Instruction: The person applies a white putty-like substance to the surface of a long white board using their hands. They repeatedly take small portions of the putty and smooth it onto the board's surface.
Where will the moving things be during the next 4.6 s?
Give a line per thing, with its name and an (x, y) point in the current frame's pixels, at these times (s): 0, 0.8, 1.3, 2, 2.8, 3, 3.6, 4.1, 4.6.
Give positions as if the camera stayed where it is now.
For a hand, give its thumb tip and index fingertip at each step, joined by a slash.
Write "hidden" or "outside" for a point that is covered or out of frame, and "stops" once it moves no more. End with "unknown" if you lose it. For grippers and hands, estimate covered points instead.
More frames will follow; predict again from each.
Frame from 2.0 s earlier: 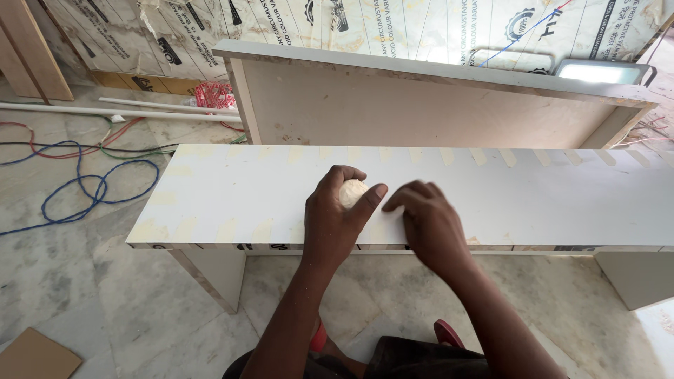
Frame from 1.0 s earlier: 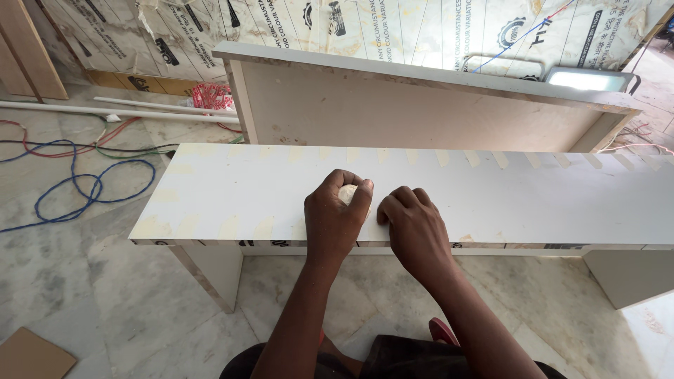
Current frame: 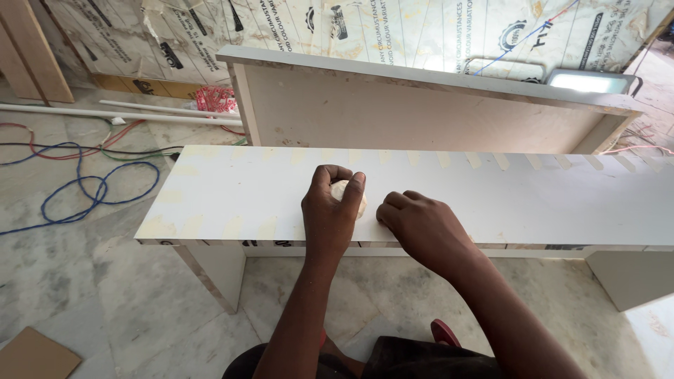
strip of masking tape: hidden (378, 224) (375, 247) (369, 264) (385, 206) (376, 177) (355, 181) (362, 186) hidden
left hand: (361, 175)/(350, 178) (361, 178)/(344, 161) (359, 173)/(351, 164) (363, 176)/(354, 165) (311, 169)/(354, 156) (331, 186)/(355, 154) (334, 168)/(345, 160) (330, 177)/(340, 165) (314, 177)/(325, 150)
right hand: (391, 221)/(392, 220) (381, 227)/(383, 224) (387, 263)/(382, 254) (381, 293)/(378, 280) (425, 210)/(413, 204) (411, 188)/(401, 182) (384, 191)/(378, 187) (384, 186)/(381, 188) (377, 206)/(374, 177)

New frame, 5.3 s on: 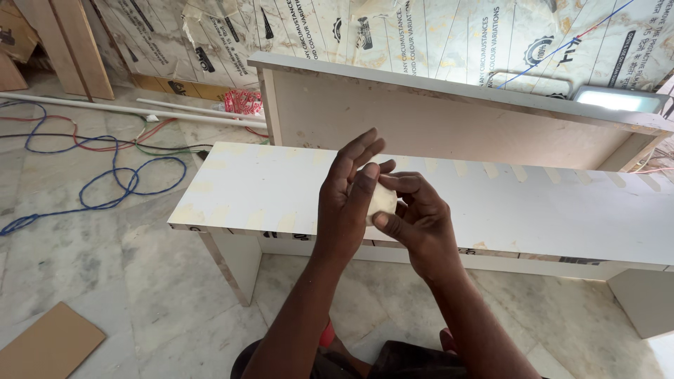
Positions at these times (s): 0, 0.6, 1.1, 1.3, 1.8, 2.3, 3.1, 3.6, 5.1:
cream ball of wadded masking tape: (381, 202) (331, 191) (324, 174) (321, 170) (327, 173) stops
strip of masking tape: hidden hidden hidden hidden hidden hidden (360, 223) (353, 237) (353, 219)
left hand: (372, 168)/(378, 142) (323, 158)/(331, 169) (345, 171)/(316, 159) (342, 166)/(317, 149) (349, 171)/(328, 155) (348, 170)/(328, 154) (347, 168)/(327, 153) (347, 170)/(327, 156) (290, 157)/(334, 143)
right hand: (376, 216)/(380, 185) (380, 213)/(371, 213) (382, 217)/(375, 218) (379, 213)/(373, 212) (382, 215)/(371, 216) (377, 215)/(373, 212) (364, 230)/(365, 218) (362, 245)/(362, 242) (398, 223)/(383, 226)

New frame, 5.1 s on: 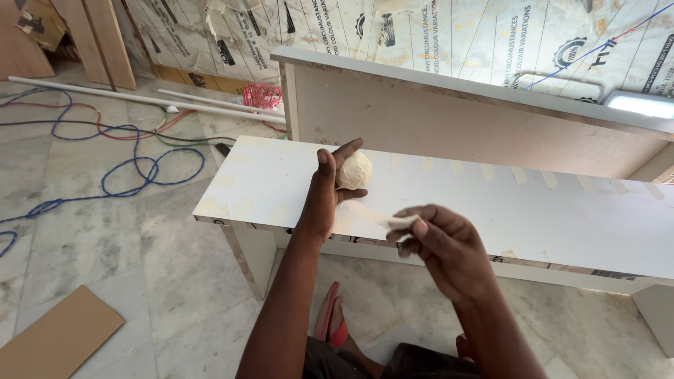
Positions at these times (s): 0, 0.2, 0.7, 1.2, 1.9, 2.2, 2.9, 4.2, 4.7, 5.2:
cream ball of wadded masking tape: (354, 171) (356, 170) (361, 165) (368, 168) (370, 171) (379, 173) (389, 193) hidden hidden (389, 265)
strip of masking tape: (377, 217) (372, 199) (367, 178) (377, 170) hidden hidden hidden hidden hidden hidden
left hand: (318, 153)/(359, 141) (318, 155)/(357, 142) (369, 179)/(357, 138) (353, 161)/(367, 140) (334, 148)/(364, 143) (343, 145)/(364, 147) (418, 188)/(402, 160) (353, 244)/(353, 232) (338, 250)/(343, 239) (406, 260)/(397, 245)
right hand: (422, 223)/(406, 225) (412, 194)/(400, 198) (402, 175)/(387, 176) (401, 170)/(393, 175) (395, 180)/(397, 152) (398, 183)/(403, 158) (410, 171)/(392, 171) (414, 237)/(413, 213) (465, 250)/(460, 221) (495, 251)/(480, 220)

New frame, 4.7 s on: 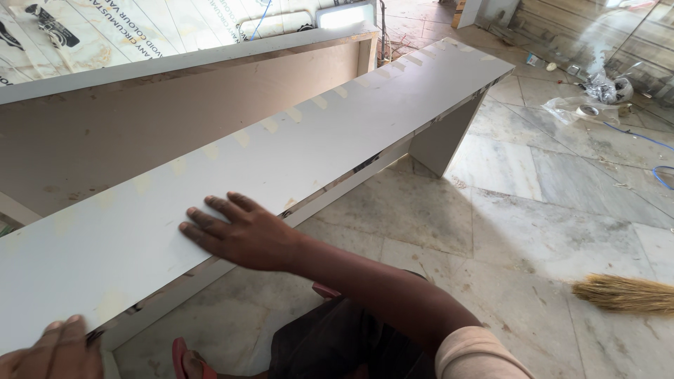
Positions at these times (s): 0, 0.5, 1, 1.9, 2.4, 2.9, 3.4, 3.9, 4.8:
cream ball of wadded masking tape: hidden (103, 345) outside (56, 279) (52, 280) (49, 279) (43, 278) stops
strip of masking tape: hidden hidden hidden hidden hidden hidden (122, 281) (141, 292) (179, 307)
left hand: (101, 340)/(93, 326) (125, 321)/(99, 317) (45, 273)/outside (94, 277)/(66, 247) (88, 276)/(62, 249) (88, 274)/(61, 246) (83, 272)/(56, 247) (75, 270)/(50, 245) (71, 266)/(49, 243)
right hand: (210, 246)/(183, 224) (240, 225)/(204, 209) (140, 251)/(132, 254) (153, 257)/(149, 250) (157, 251)/(146, 250) (150, 260)/(150, 255) (138, 283)/(130, 245) (158, 301)/(147, 292) (212, 314)/(185, 304)

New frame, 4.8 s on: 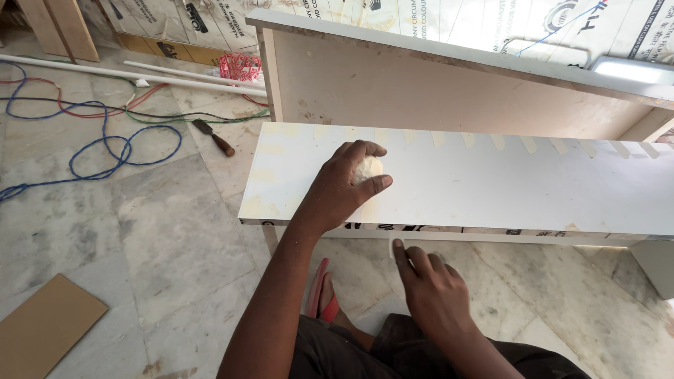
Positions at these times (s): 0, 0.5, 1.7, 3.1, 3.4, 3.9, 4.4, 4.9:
cream ball of wadded masking tape: (368, 171) (355, 165) (349, 151) (384, 162) (380, 176) (322, 147) (326, 149) (326, 155)
strip of masking tape: (393, 248) (354, 274) (362, 157) hidden hidden hidden hidden hidden
left hand: (390, 178)/(380, 153) (325, 135)/(372, 142) (327, 140)/(343, 121) (340, 123)/(338, 100) (365, 130)/(399, 128) (351, 140)/(335, 130) (352, 149)/(319, 130) (357, 152)/(329, 139)
right hand: (409, 272)/(398, 250) (388, 277)/(380, 273) (391, 164)/(384, 166) (387, 184)/(400, 139) (376, 187)/(384, 152) (390, 174)/(374, 174) (378, 194)/(375, 196) (381, 198)/(373, 194)

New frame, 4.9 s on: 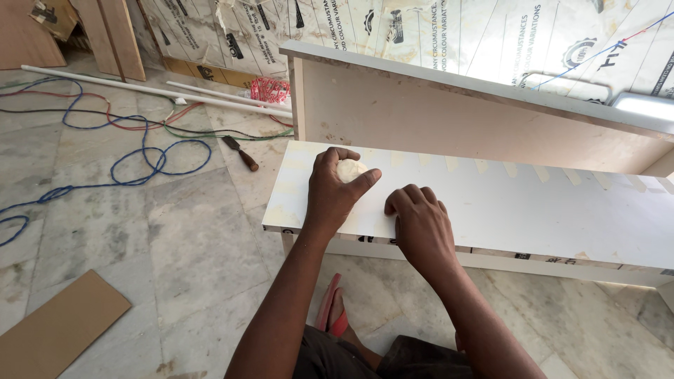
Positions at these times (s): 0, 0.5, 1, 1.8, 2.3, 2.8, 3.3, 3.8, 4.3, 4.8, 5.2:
cream ball of wadded masking tape: (351, 172) (352, 171) (351, 169) (352, 167) (353, 168) (358, 170) (362, 175) (359, 168) (357, 166) (360, 167) (366, 169)
strip of masking tape: hidden hidden hidden hidden (382, 220) (374, 250) (365, 280) (384, 182) (374, 173) (369, 169) hidden
left hand: (379, 170)/(354, 157) (381, 170)/(358, 158) (380, 170)/(357, 158) (378, 169)/(357, 158) (382, 169)/(359, 157) (387, 174)/(364, 161) (361, 154)/(371, 154) (316, 144)/(365, 139) (354, 161)/(359, 138) (343, 151)/(363, 139) (342, 145)/(365, 146)
right hand: (400, 214)/(393, 211) (402, 213)/(390, 212) (393, 211)/(391, 208) (389, 211)/(395, 209) (385, 221)/(385, 213) (378, 267)/(377, 259) (364, 309)/(365, 295) (427, 197)/(408, 190) (407, 177)/(391, 176) (393, 168)/(387, 172) (392, 170)/(389, 158)

